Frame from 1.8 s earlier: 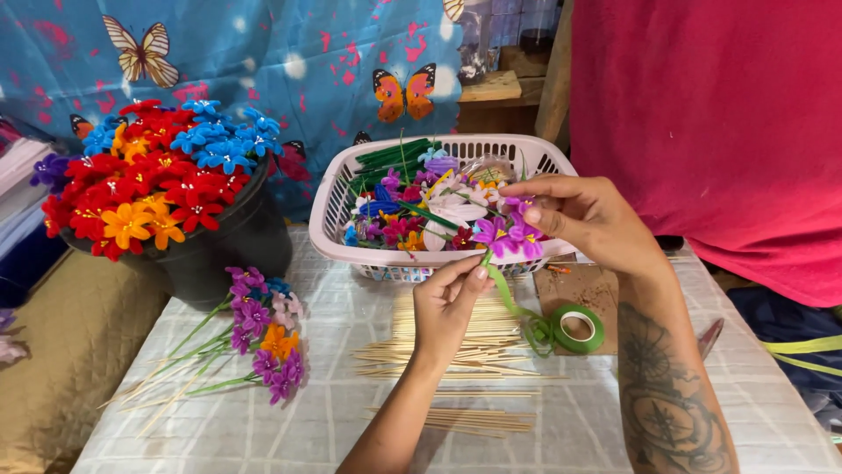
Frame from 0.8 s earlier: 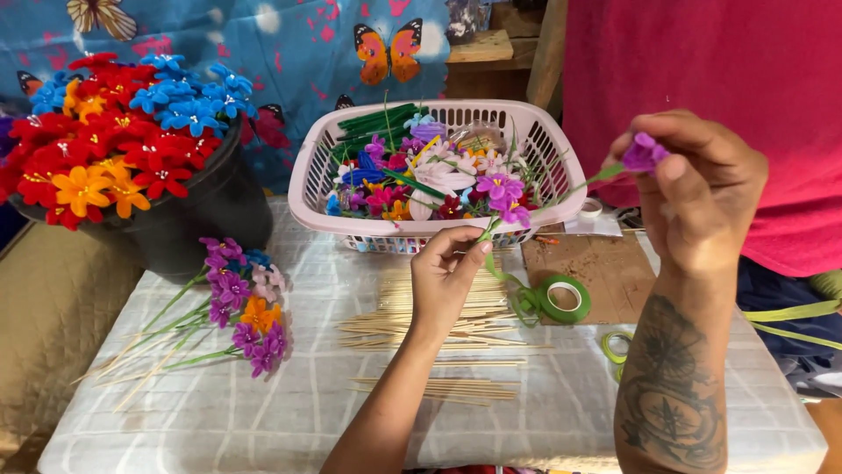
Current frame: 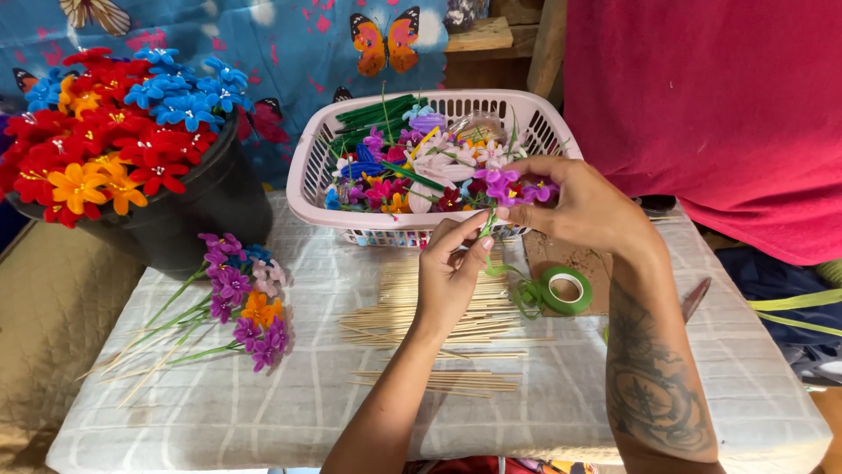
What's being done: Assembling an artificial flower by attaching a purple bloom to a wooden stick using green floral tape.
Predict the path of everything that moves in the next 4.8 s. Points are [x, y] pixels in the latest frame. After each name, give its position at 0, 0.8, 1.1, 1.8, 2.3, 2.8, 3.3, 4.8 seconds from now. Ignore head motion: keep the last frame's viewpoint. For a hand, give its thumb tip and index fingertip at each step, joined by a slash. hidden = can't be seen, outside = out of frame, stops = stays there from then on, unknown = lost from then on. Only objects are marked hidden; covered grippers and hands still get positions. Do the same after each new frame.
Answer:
purple flower sprig on a wooden stick: [497, 198] [482, 197] [477, 190] [480, 190] [490, 193] [490, 194] [497, 202] [501, 209]
single purple bloom with green stem: [537, 192] [530, 187] [547, 164] [548, 171] [546, 164] [536, 164] [532, 146] [529, 171]
right hand: [503, 219]/[499, 184] [491, 205]/[486, 189] [526, 201]/[516, 136] [549, 186]/[523, 159] [550, 182]/[520, 152] [536, 179]/[512, 147] [532, 169]/[523, 105] [518, 178]/[499, 144]

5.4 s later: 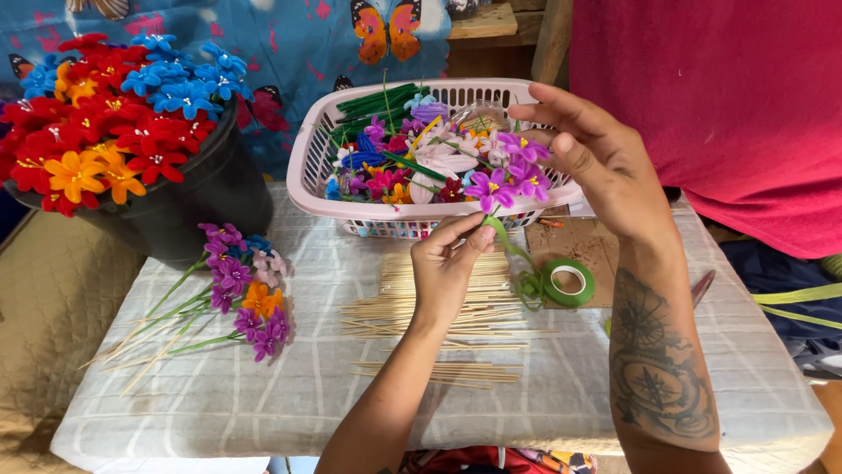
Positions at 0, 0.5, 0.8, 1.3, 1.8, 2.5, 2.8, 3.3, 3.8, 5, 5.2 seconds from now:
purple flower sprig on a wooden stick: [503, 194] [503, 193] [501, 191] [479, 186] [500, 189] [509, 188] [509, 190] [515, 190] [508, 186] [503, 188] [511, 189]
single purple bloom with green stem: [522, 150] [519, 149] [519, 152] [482, 142] [513, 148] [531, 152] [531, 153] [539, 156] [538, 154] [535, 155] [543, 158]
left hand: [490, 234]/[485, 213] [491, 234]/[485, 211] [491, 234]/[485, 210] [477, 228]/[473, 211] [489, 229]/[489, 214] [491, 230]/[494, 214] [494, 232]/[495, 217] [500, 234]/[493, 216] [483, 225]/[483, 210] [475, 222]/[476, 210] [482, 228]/[482, 212]
right hand: [554, 142]/[536, 89] [527, 156]/[517, 126] [523, 164]/[515, 130] [527, 184]/[510, 155] [500, 240]/[501, 213] [511, 230]/[509, 226] [510, 233]/[510, 229] [510, 234]/[508, 232] [517, 232]/[524, 224] [514, 233]/[519, 230] [518, 222]/[525, 220]

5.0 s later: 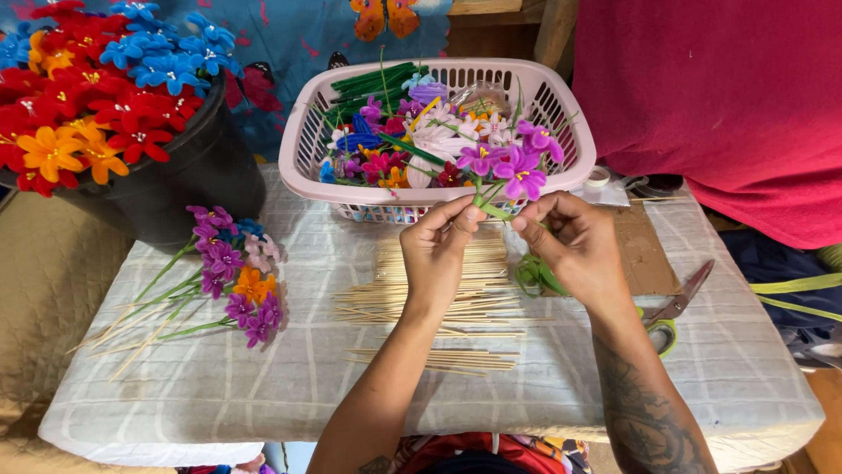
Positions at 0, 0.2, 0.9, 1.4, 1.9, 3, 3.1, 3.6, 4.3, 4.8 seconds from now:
purple flower sprig on a wooden stick: [505, 174] [513, 175] [525, 183] [531, 187] [532, 195] [539, 191] [540, 193] [537, 188] [539, 188] [530, 184]
single purple bloom with green stem: [539, 140] [548, 142] [565, 154] [570, 156] [646, 159] [578, 157] [578, 160] [570, 156] [571, 158] [559, 154]
left hand: [475, 210]/[476, 196] [482, 215]/[482, 199] [497, 221]/[495, 204] [500, 223]/[497, 212] [505, 223]/[501, 216] [509, 224]/[504, 216] [507, 224]/[504, 216] [508, 225]/[502, 206] [508, 225]/[503, 207] [501, 222]/[494, 205]
right hand: [515, 221]/[521, 218] [519, 210]/[526, 208] [500, 229]/[509, 206] [507, 218]/[512, 211] [558, 191]/[566, 186] [530, 211]/[528, 216] [527, 210]/[526, 216] [520, 210]/[522, 211] [523, 213]/[523, 213] [512, 219]/[514, 210]

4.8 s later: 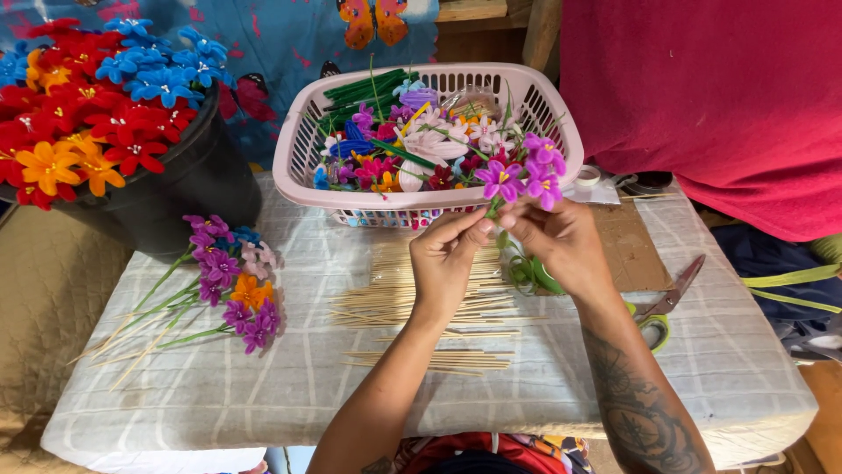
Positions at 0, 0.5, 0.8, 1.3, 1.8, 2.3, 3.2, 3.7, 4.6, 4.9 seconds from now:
roll of green floral tape: [545, 274] [536, 273] [535, 273] [529, 273] [526, 273] [517, 272] [519, 269] [521, 272] stops
left hand: [490, 223]/[483, 206] [487, 221]/[483, 209] [492, 225]/[488, 215] [494, 237]/[489, 230] [486, 222]/[490, 228] [475, 219]/[484, 226] [488, 224]/[489, 225] [480, 224]/[493, 234] [475, 221]/[477, 217] [481, 224]/[491, 229]
right hand: [501, 219]/[502, 210] [501, 218]/[496, 214] [503, 217]/[502, 212] [498, 221]/[500, 226] [493, 219]/[493, 215] [488, 217]/[488, 214] [494, 215]/[495, 217] [489, 216]/[482, 206] [487, 211]/[483, 213] [483, 214]/[472, 210]

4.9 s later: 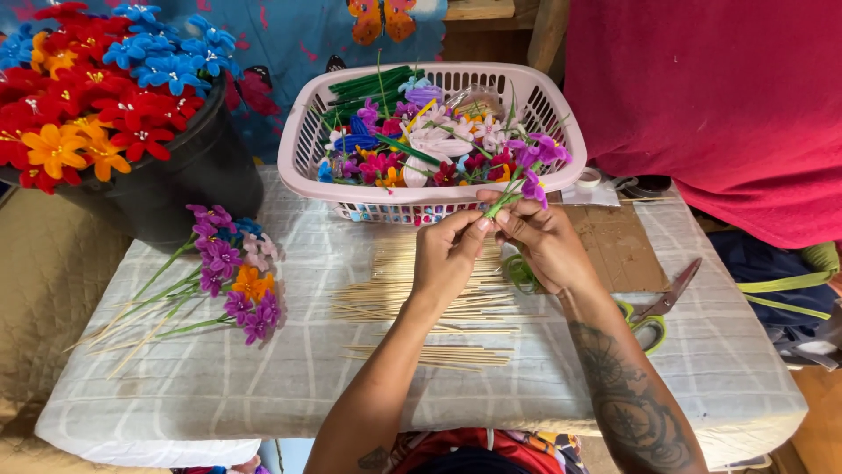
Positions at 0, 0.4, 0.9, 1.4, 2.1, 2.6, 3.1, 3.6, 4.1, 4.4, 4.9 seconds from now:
purple flower sprig on a wooden stick: [522, 175] [521, 177] [531, 177] [520, 175] [525, 177] [534, 174] [523, 168] [523, 173] [541, 173] [520, 166] [521, 169]
roll of green floral tape: [525, 273] [527, 271] [528, 272] [528, 270] [530, 270] [526, 270] [521, 272] [549, 268] [545, 270] [529, 272] [518, 271]
left hand: [485, 221]/[495, 226] [487, 221]/[496, 237] [483, 217]/[492, 222] [473, 211]/[482, 219] [487, 222]/[497, 234] [485, 219]/[485, 213] [479, 218]/[489, 222] [485, 224]/[493, 240] [480, 221]/[487, 218] [472, 216]/[479, 217] [480, 226]/[488, 242]
right hand: [488, 210]/[477, 207] [491, 216]/[488, 211] [494, 216]/[497, 212] [494, 213]/[496, 211] [490, 216]/[488, 213] [498, 207]/[501, 207] [486, 207]/[482, 199] [483, 215]/[482, 222] [488, 211]/[490, 215] [486, 212]/[485, 213] [485, 221]/[475, 211]

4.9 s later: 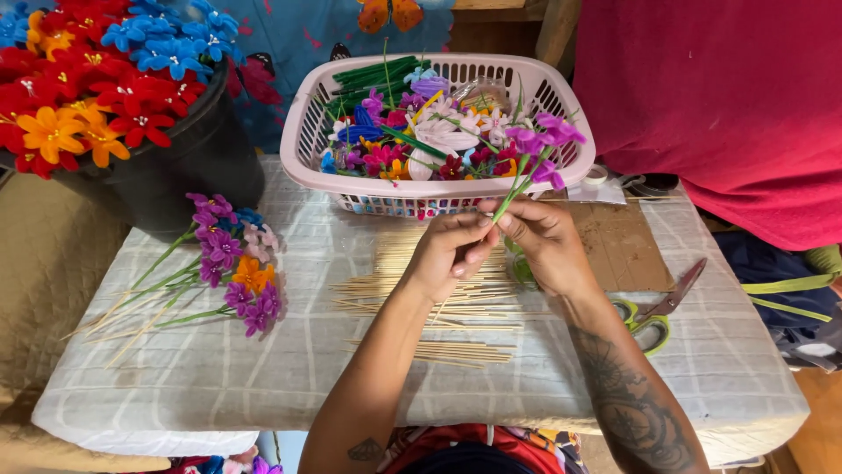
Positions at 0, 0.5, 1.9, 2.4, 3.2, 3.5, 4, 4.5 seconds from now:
purple flower sprig on a wooden stick: [531, 163] [535, 160] [546, 155] [538, 151] [550, 153] [561, 156] [554, 148] [538, 149]
left hand: [488, 221]/[495, 237] [500, 221]/[503, 222] [501, 220]/[498, 209] [490, 215]/[493, 216] [506, 223]/[501, 213] [497, 215]/[505, 218] [499, 221]/[507, 231] [495, 216]/[506, 227]
right hand: [493, 215]/[483, 205] [501, 204]/[500, 205] [502, 206]/[504, 204] [499, 208]/[498, 200] [508, 206]/[508, 201] [504, 206]/[512, 202] [504, 208]/[502, 197] [501, 211]/[496, 214]

